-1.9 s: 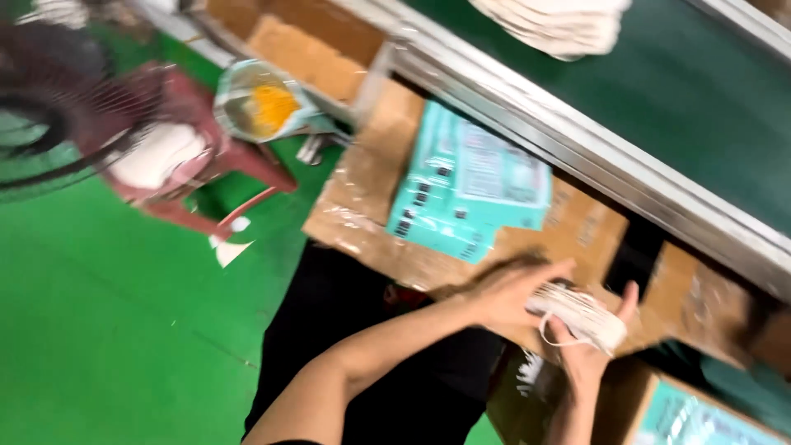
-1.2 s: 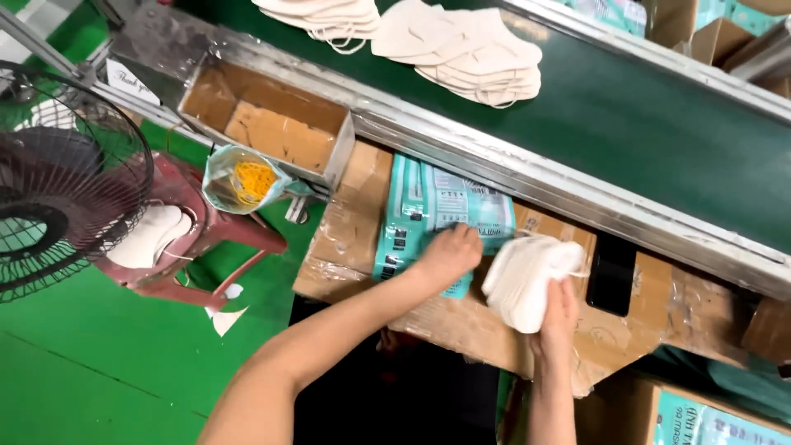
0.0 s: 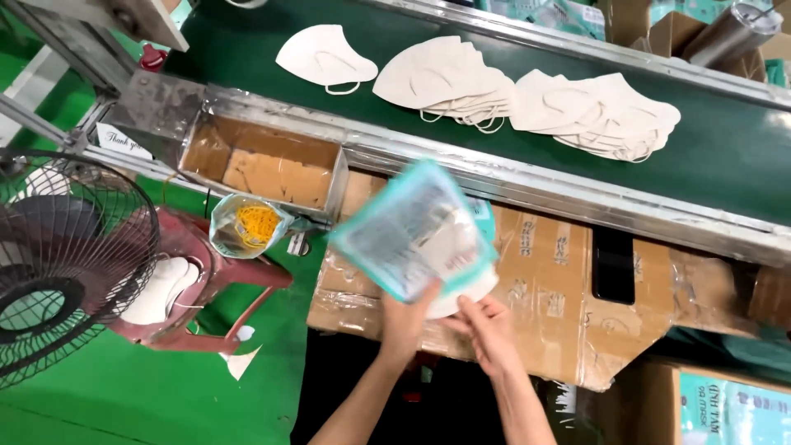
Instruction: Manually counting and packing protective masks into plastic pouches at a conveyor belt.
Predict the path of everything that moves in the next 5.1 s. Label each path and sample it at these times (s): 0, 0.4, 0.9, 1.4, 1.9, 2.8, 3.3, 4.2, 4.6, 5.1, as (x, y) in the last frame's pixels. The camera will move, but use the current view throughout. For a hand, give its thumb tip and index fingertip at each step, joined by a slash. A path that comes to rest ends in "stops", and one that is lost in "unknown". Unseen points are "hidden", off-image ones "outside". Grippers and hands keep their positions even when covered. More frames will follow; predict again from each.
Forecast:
stack of white masks: (442, 79) (442, 79) (442, 79) (442, 79) (437, 79) (533, 317) (532, 279) (484, 312) (465, 289) hidden
teal plastic pouch: (414, 232) (430, 286) (490, 310) (477, 318) outside stops
teal plastic pouch: hidden hidden hidden hidden hidden (439, 223) (451, 219) (515, 232) (432, 243) (496, 305)
left hand: (436, 283)/(431, 269) (475, 306)/(475, 279) (445, 281)/(440, 274) (481, 308)/(478, 301) (472, 121)/(472, 72) (541, 346)/(527, 275) (457, 243)/(462, 234) (465, 301)/(460, 279) (460, 295)/(450, 281) (513, 326)/(516, 294)
right hand: (465, 299)/(458, 294) (482, 309)/(488, 287) (540, 281)/(538, 276) (501, 307)/(502, 300) (619, 210)/(657, 186) (528, 336)/(574, 292) (564, 286)/(567, 269) (519, 288)/(527, 275) (500, 306)/(501, 289) (514, 334)/(525, 313)

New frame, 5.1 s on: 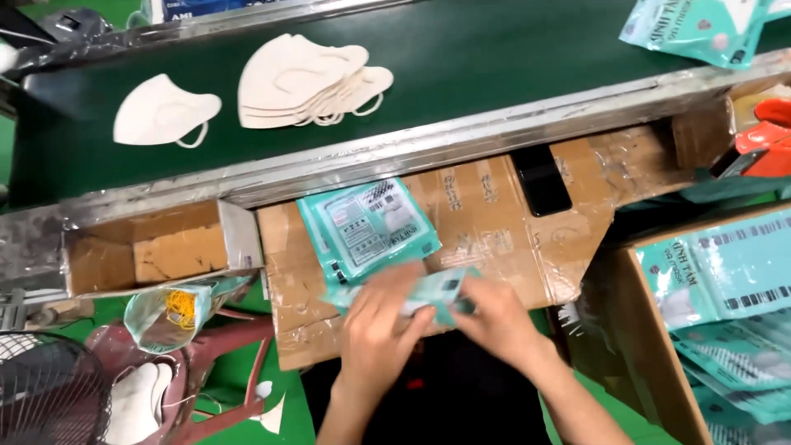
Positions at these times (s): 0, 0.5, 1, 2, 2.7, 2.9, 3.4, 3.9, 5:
stack of white masks: (311, 82) (311, 82) (311, 82) (311, 82) (515, 236) (483, 257) (491, 271) (495, 276) (413, 297)
teal plastic pouch: (405, 294) (435, 316) (431, 310) (451, 266) (691, 44) stops
teal plastic pouch: (374, 226) (374, 226) (374, 226) (374, 226) (374, 226) (374, 226) (374, 226) (374, 226) (346, 253)
left hand: (425, 308)/(413, 279) (382, 304)/(382, 296) (401, 303)/(401, 301) (434, 258)/(428, 248) (460, 232)/(478, 204) (474, 274)/(442, 209) (479, 295)/(461, 245) (488, 302)/(455, 244) (378, 295)/(378, 285)
right hand: (451, 304)/(453, 280) (476, 267)/(474, 264) (477, 271)/(471, 266) (460, 258)/(460, 252) (518, 236)/(533, 187) (493, 269)/(498, 232) (491, 304)/(526, 226) (489, 304)/(525, 239) (416, 279)/(422, 267)

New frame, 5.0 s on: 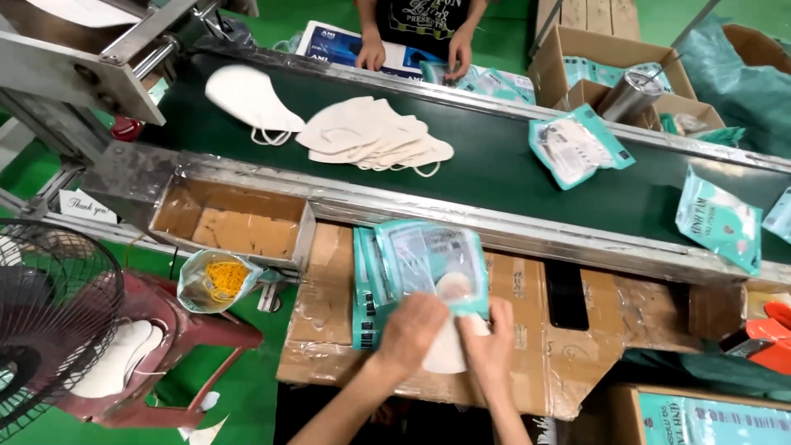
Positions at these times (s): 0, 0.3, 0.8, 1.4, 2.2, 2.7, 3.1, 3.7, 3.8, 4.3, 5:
stack of white masks: (451, 334) (446, 347) (461, 298) hidden hidden hidden hidden hidden hidden hidden hidden
stack of white masks: (374, 135) (374, 135) (374, 135) (374, 135) (374, 135) (448, 152) (566, 325) (549, 333) (541, 326) (485, 325) (446, 353)
teal plastic pouch: (430, 267) (420, 281) (456, 289) (494, 369) (550, 306) (647, 211) stops
left hand: (431, 317)/(437, 308) (424, 321)/(408, 295) (470, 371)/(468, 353) (419, 335)/(418, 321) (460, 294)/(454, 273) (440, 174)/(449, 161) (522, 370)/(513, 295) (519, 361)/(507, 305) (516, 360)/(505, 304) (421, 312)/(423, 308) (422, 306)/(424, 304)
right hand: (458, 319)/(465, 311) (471, 319)/(476, 306) (474, 331)/(469, 325) (507, 329)/(509, 318) (518, 306)/(522, 303) (531, 283)/(544, 260) (527, 361)/(550, 316) (510, 372)/(556, 317) (516, 368)/(547, 323) (504, 319)/(499, 308) (458, 320)/(459, 316)

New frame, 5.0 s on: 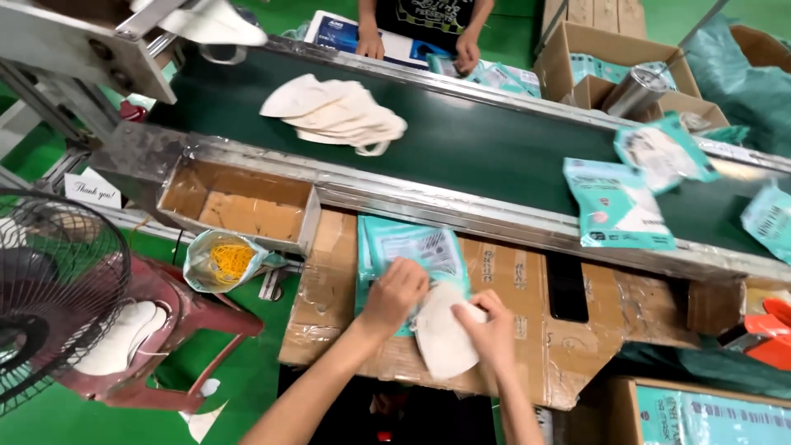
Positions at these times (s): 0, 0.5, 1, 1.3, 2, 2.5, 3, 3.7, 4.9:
stack of white masks: (447, 329) (448, 325) (460, 278) hidden hidden hidden hidden hidden hidden
teal plastic pouch: (418, 257) (415, 268) (450, 267) (418, 322) (462, 349) (546, 198) (688, 211) stops
pile of empty teal pouches: (386, 272) (386, 272) (386, 272) (386, 272) (386, 272) (386, 272) (406, 275) (412, 269) (401, 266)
left hand: (424, 285)/(426, 282) (424, 309)/(426, 300) (477, 355)/(477, 336) (457, 319)/(456, 293) (439, 315)/(437, 309) (418, 283)/(401, 243) (356, 262)/(351, 244) (368, 237)/(369, 227) (370, 249)/(354, 229)
right hand: (459, 303)/(460, 299) (462, 306)/(474, 287) (482, 313)/(477, 307) (467, 336)/(478, 319) (495, 318)/(493, 313) (557, 227)/(574, 223) (452, 261)/(456, 252) (447, 258)/(445, 238) (437, 252)/(445, 239)

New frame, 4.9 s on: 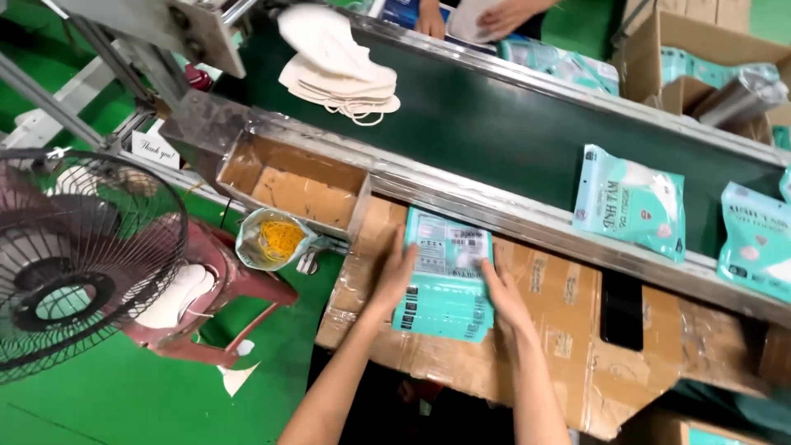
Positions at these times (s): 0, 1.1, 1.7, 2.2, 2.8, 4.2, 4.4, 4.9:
stack of white masks: (339, 77) (617, 342) (598, 373) (592, 353) (484, 330) hidden hidden hidden
teal plastic pouch: (447, 250) (447, 250) (447, 250) (447, 250) (454, 261) (508, 318) (494, 346) (529, 392)
pile of empty teal pouches: (445, 274) (459, 294) stops
left hand: (418, 254)/(404, 230) (588, 350)/(624, 347) (573, 396)/(568, 317) (567, 370)/(560, 321) (458, 304)/(467, 299) (544, 410)/(546, 395) (542, 375)/(552, 352) (508, 363)/(507, 352)
right hand: (487, 266)/(495, 254) (602, 355)/(643, 326) (576, 389)/(648, 346) (586, 375)/(587, 356) (522, 323)/(516, 315) (547, 356)/(548, 344) (541, 381)/(556, 358) (581, 370)/(580, 361)

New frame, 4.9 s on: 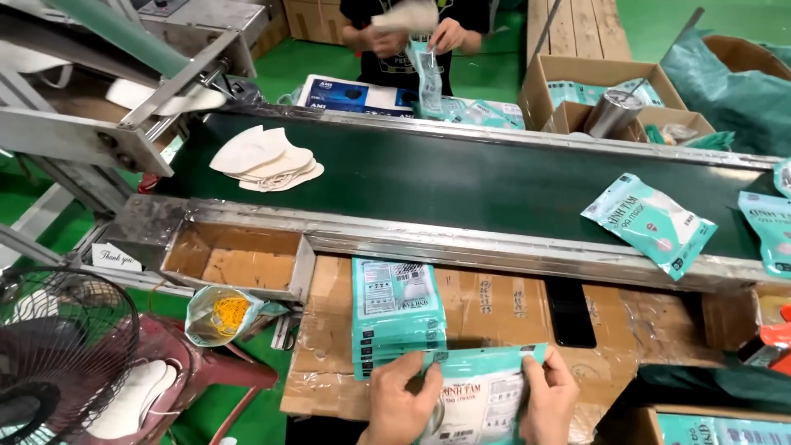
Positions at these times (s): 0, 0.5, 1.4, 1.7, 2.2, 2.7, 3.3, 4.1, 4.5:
stack of white masks: (266, 159) (266, 159) (546, 331) (534, 358) (533, 357) (531, 370) (531, 345) (444, 359) (446, 361)
teal plastic pouch: (480, 393) (468, 392) (595, 215) stops
teal plastic pouch: (395, 290) (395, 290) (395, 290) (395, 290) (395, 290) (395, 290) (402, 286) (420, 303) (412, 310)
left hand: (436, 366)/(434, 356) (445, 377)/(445, 369) (525, 333)/(549, 317) (522, 393)/(512, 323) (517, 388)/(502, 310) (521, 390)/(499, 313) (418, 333)/(423, 320) (427, 354)/(428, 351) (428, 351)/(415, 332)
right hand: (527, 360)/(525, 352) (490, 373)/(491, 364) (551, 344)/(578, 304) (527, 387)/(567, 324) (519, 391)/(571, 325) (515, 382)/(566, 329) (549, 351)/(546, 339) (452, 340)/(462, 327) (461, 341)/(476, 322)

